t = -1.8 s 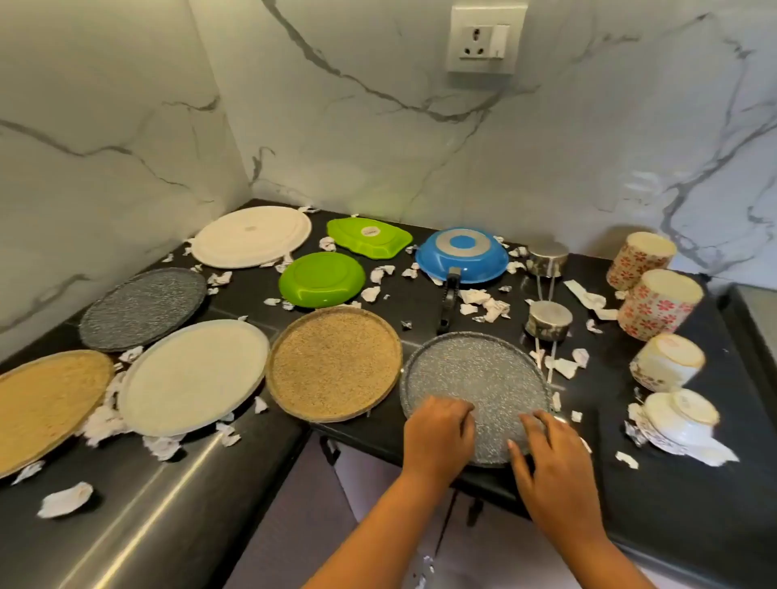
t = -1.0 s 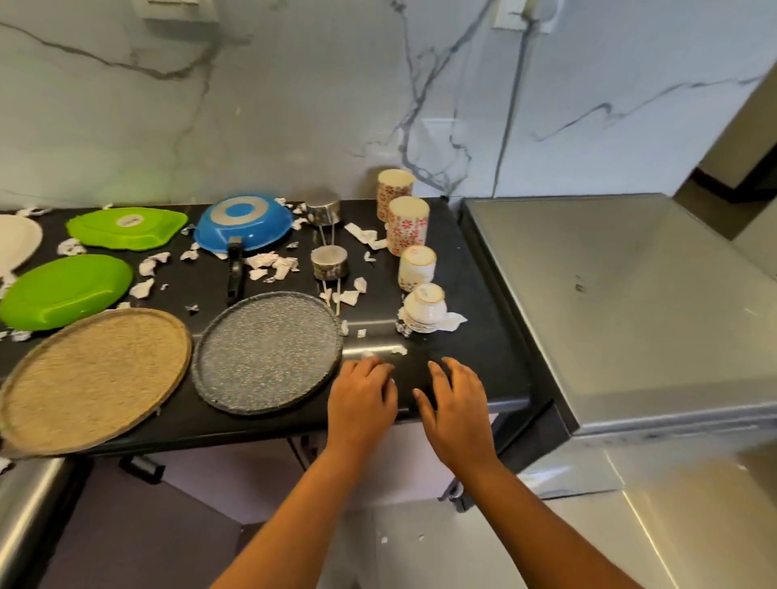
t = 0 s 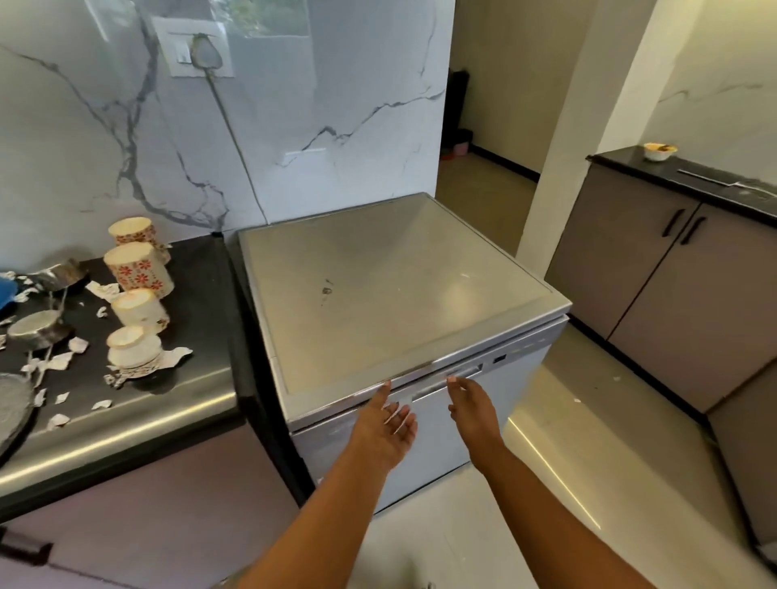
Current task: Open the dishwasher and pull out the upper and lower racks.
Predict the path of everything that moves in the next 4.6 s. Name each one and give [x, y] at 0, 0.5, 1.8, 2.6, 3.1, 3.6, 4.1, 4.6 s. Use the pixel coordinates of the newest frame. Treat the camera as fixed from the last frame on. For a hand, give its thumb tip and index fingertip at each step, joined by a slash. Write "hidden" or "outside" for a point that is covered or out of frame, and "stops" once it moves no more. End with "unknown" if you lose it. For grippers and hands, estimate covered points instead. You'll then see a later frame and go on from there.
stainless steel dishwasher door: [437, 425] [448, 413] [488, 482] [499, 554] [504, 570] [501, 571] outside outside
left hand: [398, 381]/[406, 403] [421, 351]/[429, 367] [476, 495]/[399, 562] outside outside outside outside outside
right hand: [449, 378]/[446, 383] [468, 351]/[463, 357] [525, 472]/[520, 448] [547, 588]/[561, 581] outside outside outside outside

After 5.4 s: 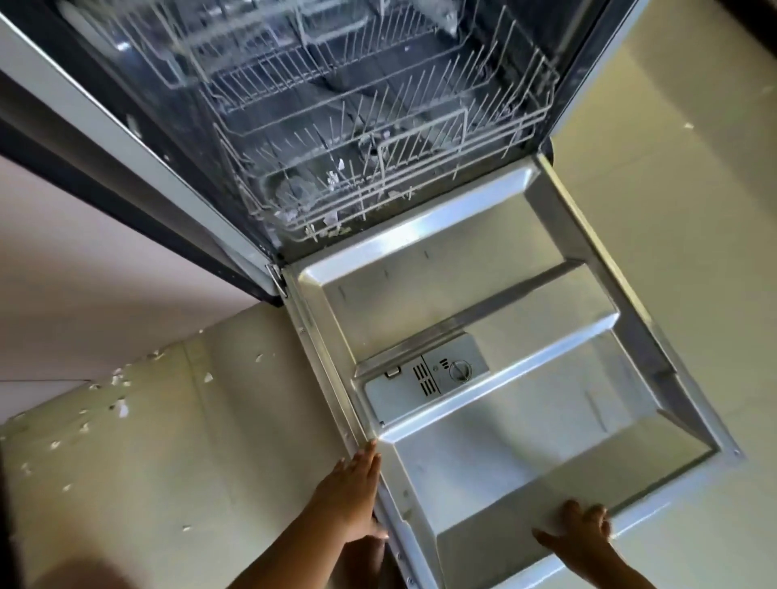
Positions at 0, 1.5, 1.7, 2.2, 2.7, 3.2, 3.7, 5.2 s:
lower wire dish rack: [370, 121] [375, 116] [382, 120] [441, 240] [501, 352] [501, 343] [507, 395] [507, 395]
upper wire dish rack: [255, 24] [255, 24] [255, 24] [255, 24] [255, 24] [255, 24] [255, 24] [455, 113]
left hand: [396, 520]/[379, 436] [344, 290]/[322, 236] [341, 303]/[329, 249] [407, 469]/[399, 401] outside/[447, 551] [433, 500]/[410, 426] [333, 267]/[258, 167] [306, 360]/[365, 333]
right hand: [524, 519]/[583, 500] [405, 193]/[403, 173] [416, 204]/[415, 200] [516, 352]/[494, 352] [616, 546]/[604, 577] [584, 571]/outside [420, 341]/[449, 316] [522, 259]/[527, 230]

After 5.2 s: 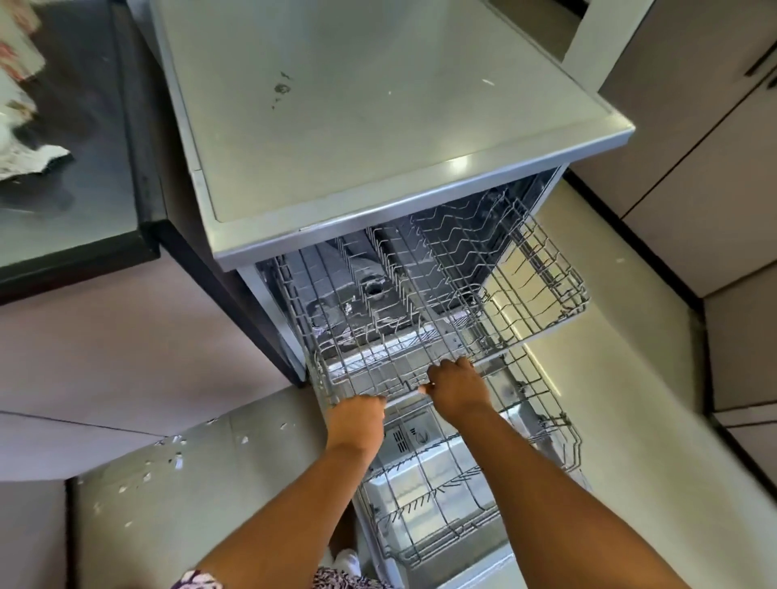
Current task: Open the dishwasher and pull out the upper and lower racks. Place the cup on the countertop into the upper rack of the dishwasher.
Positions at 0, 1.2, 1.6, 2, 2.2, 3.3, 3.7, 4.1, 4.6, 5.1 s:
upper wire dish rack: [419, 298] [465, 374] [462, 354] stops
small white teacup: hidden hidden outside outside outside outside outside [6, 98] [269, 225] [419, 287]
left hand: [365, 410]/[380, 404] outside/[437, 586] [391, 472]/[397, 466] [242, 319]/[254, 306] [72, 279]/[91, 263] outside outside [1, 155]/[34, 82] [229, 250]/[286, 192] [386, 294]/[414, 268]
right hand: [427, 383]/[433, 371] [504, 537]/[513, 522] [491, 513]/[504, 500] [378, 368]/[386, 361] [258, 299]/[271, 299] outside outside outside/[18, 69] [213, 259]/[293, 206] [384, 308]/[446, 275]

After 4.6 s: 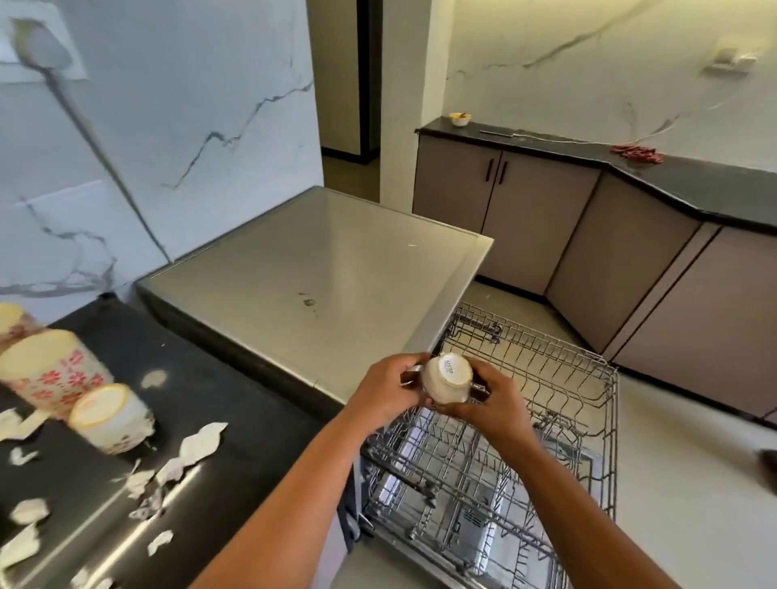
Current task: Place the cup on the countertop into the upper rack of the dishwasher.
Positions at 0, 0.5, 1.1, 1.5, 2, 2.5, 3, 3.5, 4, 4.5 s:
small white teacup: [447, 378] [485, 372] [448, 399] [439, 407] [439, 394] [437, 397] stops
cream cup with yellow-rimmed base: [112, 419] [112, 419] [112, 419] [112, 419] [112, 419] [112, 419] [112, 419] [112, 419] [112, 419] [90, 426]
left hand: [431, 405]/[431, 358] [474, 386]/[469, 364] [443, 403]/[436, 396] [430, 408]/[430, 403] [437, 390]/[440, 389] [447, 398]/[441, 397] [443, 394]/[439, 385] [421, 359]/[425, 348] [130, 412]/[100, 397] outside
right hand: [437, 412]/[453, 361] [482, 394]/[491, 358] [452, 412]/[448, 385] [443, 411]/[439, 389] [444, 408]/[442, 383] [443, 409]/[442, 385] [464, 392]/[467, 374] [418, 330]/[415, 319] [191, 385]/[191, 361] [63, 449]/[55, 410]

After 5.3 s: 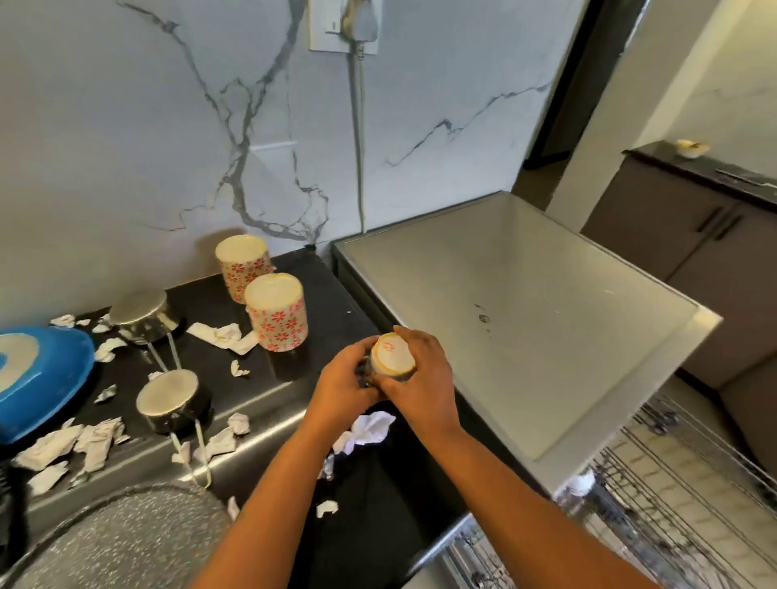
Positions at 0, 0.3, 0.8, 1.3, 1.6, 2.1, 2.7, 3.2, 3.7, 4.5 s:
cream cup with yellow-rimmed base: [392, 357] [526, 367] [686, 435] [620, 489] [609, 495] stops
left hand: [389, 394]/[390, 341] [521, 401]/[516, 350] [686, 464]/[676, 415] [606, 498]/[609, 490] [602, 504]/[606, 487] [603, 513]/[609, 491] [629, 453]/[629, 438] [446, 384]/[453, 365] [282, 349]/[249, 330] [286, 333]/[256, 290]
right hand: [382, 374]/[405, 326] [507, 386]/[544, 351] [684, 453]/[709, 427] [625, 501]/[639, 473] [614, 507]/[626, 478] [620, 512]/[630, 483] [652, 456]/[653, 433] [496, 375]/[494, 354] [327, 343]/[329, 319] [276, 327]/[287, 290]

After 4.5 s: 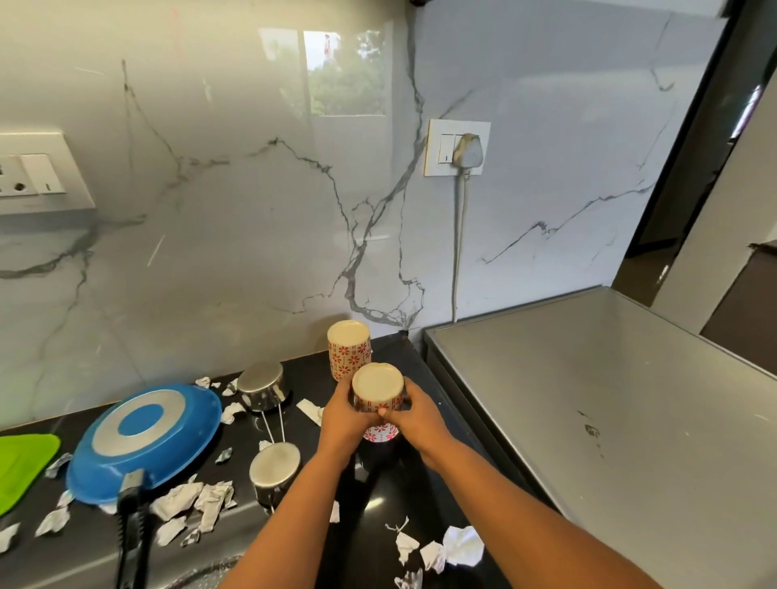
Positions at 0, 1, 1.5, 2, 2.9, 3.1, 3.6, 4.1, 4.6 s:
large red floral mug: [379, 398] outside outside outside outside outside outside outside outside
left hand: [387, 421]/[363, 374] outside outside outside outside/[762, 586] outside outside outside [732, 560]/[740, 546]
right hand: [377, 413]/[389, 377] outside outside outside outside outside outside outside outside

